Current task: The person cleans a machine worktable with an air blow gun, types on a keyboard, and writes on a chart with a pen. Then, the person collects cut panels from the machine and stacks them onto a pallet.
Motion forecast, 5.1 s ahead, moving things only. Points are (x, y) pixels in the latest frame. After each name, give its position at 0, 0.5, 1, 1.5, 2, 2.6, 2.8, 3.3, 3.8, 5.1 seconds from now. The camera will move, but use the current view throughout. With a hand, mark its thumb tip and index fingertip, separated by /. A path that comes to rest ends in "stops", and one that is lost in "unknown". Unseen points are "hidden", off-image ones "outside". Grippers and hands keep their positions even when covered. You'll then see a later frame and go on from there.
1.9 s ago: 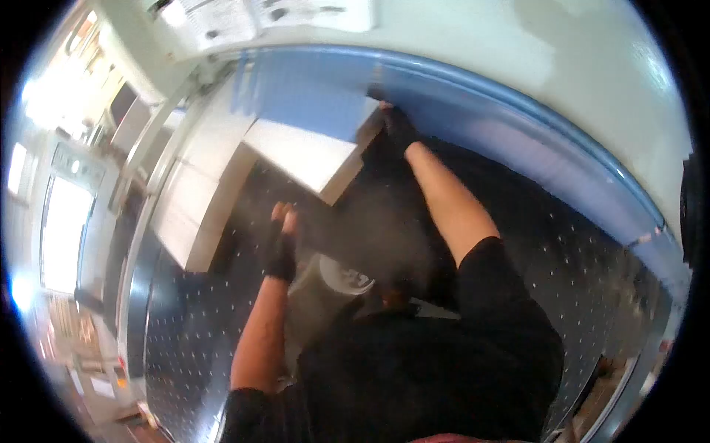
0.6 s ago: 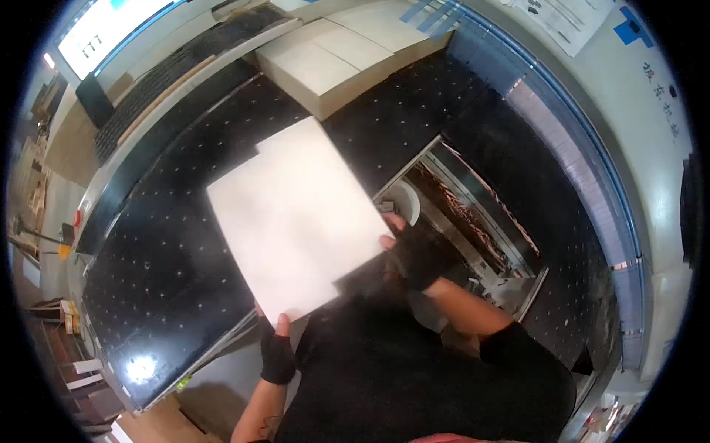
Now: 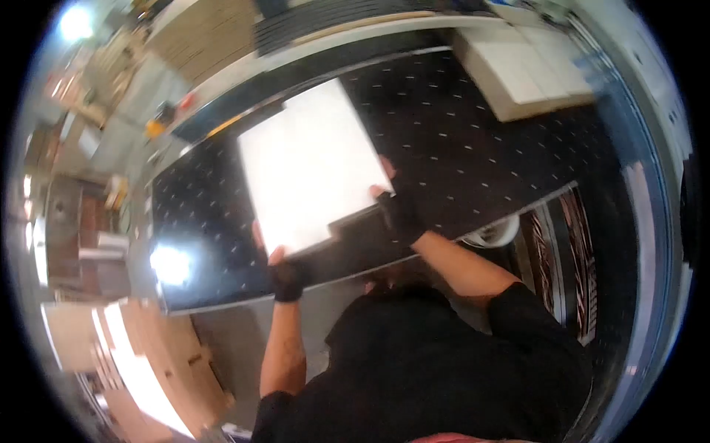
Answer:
wide double stack of white cut panels: (313, 168) (284, 126) (284, 125) (284, 124) (287, 119) stops
left hand: (281, 250)/(264, 222) (240, 183)/(230, 164) (240, 175)/(241, 159) (239, 175)/(237, 159) (239, 259)/(225, 239) (309, 256)/(263, 242) (305, 248)/(262, 231) (314, 251)/(271, 231) (310, 265)/(269, 253) (619, 161)/(610, 149)
right hand: (372, 187)/(377, 159) (324, 136)/(334, 114) (324, 135)/(336, 121) (324, 136)/(337, 116) (451, 149)/(452, 136) outside outside outside (564, 155)/(560, 131) (632, 169)/(630, 162)

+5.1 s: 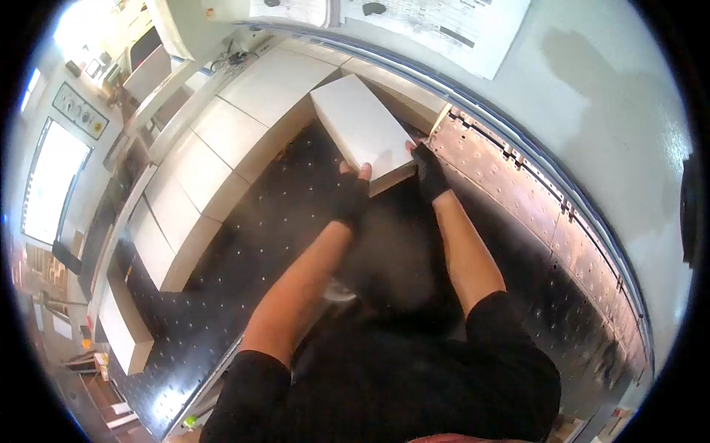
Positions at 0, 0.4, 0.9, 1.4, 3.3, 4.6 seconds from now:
narrow stack of white cut panels: (362, 128) (331, 198) (204, 332) (146, 345) (132, 302) (132, 302)
left hand: (363, 169)/(350, 158) (326, 261)/(313, 234) (250, 380)/(238, 358) (166, 369)/(165, 356) (169, 384)/(166, 371) (201, 326)/(178, 328)
right hand: (411, 147)/(409, 136) (366, 259)/(374, 226) (276, 369)/(274, 338) (176, 362)/(170, 343) (234, 299)/(227, 295) (460, 109)/(460, 102)

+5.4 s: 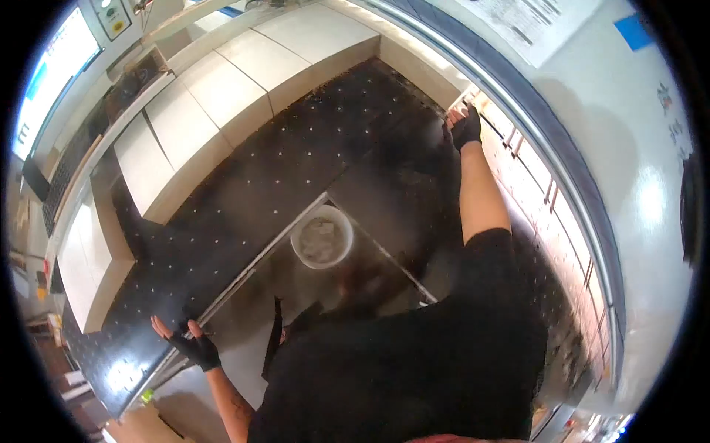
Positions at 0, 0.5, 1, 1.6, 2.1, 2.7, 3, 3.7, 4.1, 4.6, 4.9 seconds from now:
wide double stack of white cut panels: (80, 271) (80, 271) (80, 271) (80, 271) (80, 271) (80, 271) (80, 271) (80, 271) (80, 271) (77, 288) (76, 289)
narrow stack of white cut panels: (98, 235) (98, 235) (98, 235) (98, 235) (98, 235) (98, 235) (98, 235) (98, 235) (98, 235) (95, 247) (94, 250)
left hand: (186, 321)/(155, 318) (172, 306)/(147, 312) (181, 297)/(154, 301) (176, 297)/(152, 302) (177, 351)/(151, 347) (146, 388)/(132, 389) (145, 393)/(135, 395) (101, 386)/(97, 386) (75, 323)/(74, 313) stops
right hand: (470, 104)/(461, 107) (471, 106)/(458, 101) (462, 114)/(455, 105) (456, 114)/(454, 109) (382, 117)/(374, 115) (104, 63)/(111, 35) (94, 42)/(101, 17) (45, 156)/(44, 142) (110, 241)/(116, 221) (101, 261)/(98, 242) (95, 264)/(95, 247)

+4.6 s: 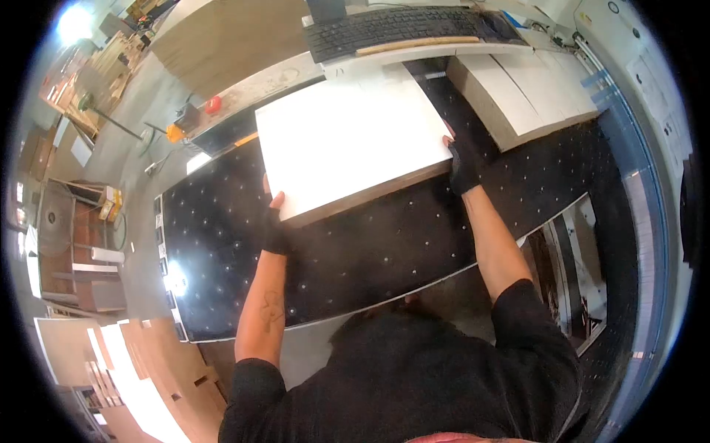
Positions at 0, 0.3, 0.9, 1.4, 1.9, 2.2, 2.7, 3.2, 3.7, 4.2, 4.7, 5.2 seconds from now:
wide double stack of white cut panels: (324, 146) (317, 146) (334, 244) (344, 307) (345, 298) (346, 300) (317, 312) (248, 335) (218, 349) (147, 416) outside outside
narrow stack of white cut panels: (407, 119) (399, 120) (428, 205) (440, 256) (442, 250) (450, 249) (416, 273) (330, 309) (270, 308) (124, 388) (127, 422) outside
left hand: (283, 193)/(274, 173) (275, 192)/(271, 172) (297, 308)/(297, 287) (320, 378)/(305, 345) (287, 348)/(307, 328) (286, 341)/(323, 320) (264, 345)/(290, 329) (209, 360)/(228, 351) (198, 382)/(212, 371) outside outside outside
right hand: (444, 137)/(443, 118) (433, 135)/(432, 119) (472, 241)/(469, 213) (501, 296)/(489, 269) (502, 252)/(463, 258) (492, 253)/(459, 257) (450, 285)/(425, 284) (359, 325)/(344, 322) (292, 338)/(282, 321) (137, 391)/(138, 385) (123, 415)/(131, 420) outside

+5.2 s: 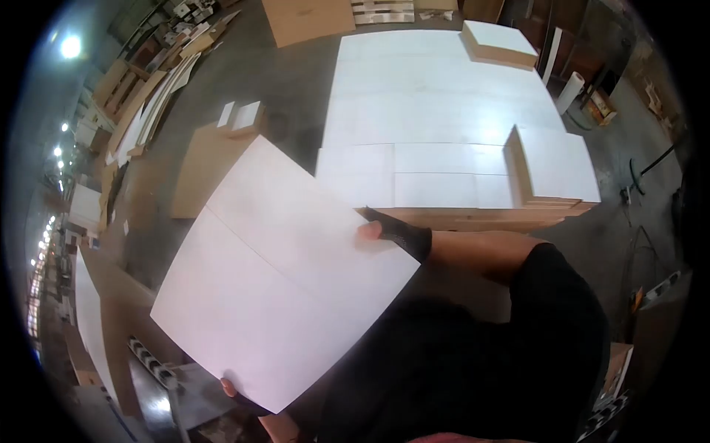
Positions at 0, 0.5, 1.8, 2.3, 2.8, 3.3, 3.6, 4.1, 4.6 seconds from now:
wide double stack of white cut panels: (257, 302) (180, 153) outside outside outside (420, 19) (425, 27) stops
narrow stack of white cut panels: (324, 224) (231, 121) outside outside (371, 1) (389, 17) (393, 25) stops
left hand: (223, 381)/(237, 345) (143, 200)/(159, 190) outside outside outside (436, 11)/(431, 16) (441, 18)/(436, 25) (443, 23)/(442, 32) (440, 21)/(442, 26)
right hand: (360, 233)/(347, 237) (240, 118)/(243, 129) outside/(313, 2) outside (358, 4)/(368, 7) (376, 17)/(382, 22) (381, 24)/(388, 29) (388, 23)/(390, 27) (391, 24)/(387, 32)

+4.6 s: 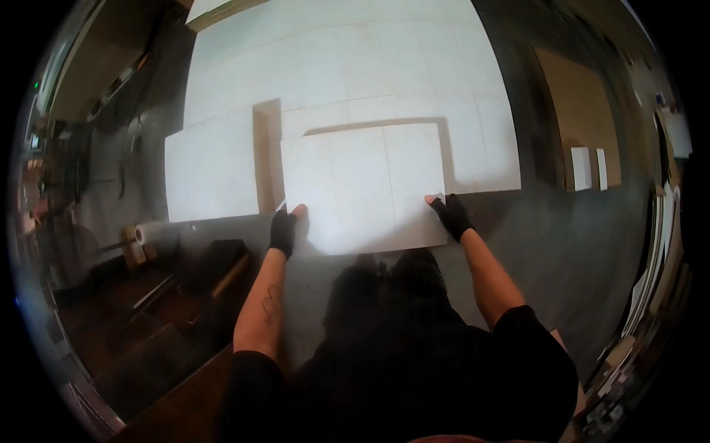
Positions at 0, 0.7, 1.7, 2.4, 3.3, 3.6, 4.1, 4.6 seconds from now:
wide double stack of white cut panels: (336, 193) (332, 159) (321, 170) (331, 166) (341, 168) (336, 164) (349, 153) (349, 153)
narrow stack of white cut panels: (416, 186) (405, 152) (401, 159) (407, 154) (416, 159) (414, 152) (437, 155) (437, 155)
left hand: (301, 206)/(300, 203) (289, 182)/(278, 182) (289, 212)/(292, 220) (295, 210)/(295, 218) (315, 207)/(315, 211) (349, 203)/(342, 212) (361, 224)/(362, 229) (550, 231)/(532, 213)
right hand: (429, 199)/(438, 201) (416, 159)/(423, 168) (413, 161)/(414, 163) (413, 157)/(417, 155) (414, 158)/(422, 155) (418, 154)/(424, 154) (492, 201)/(483, 199) (587, 241)/(576, 240)

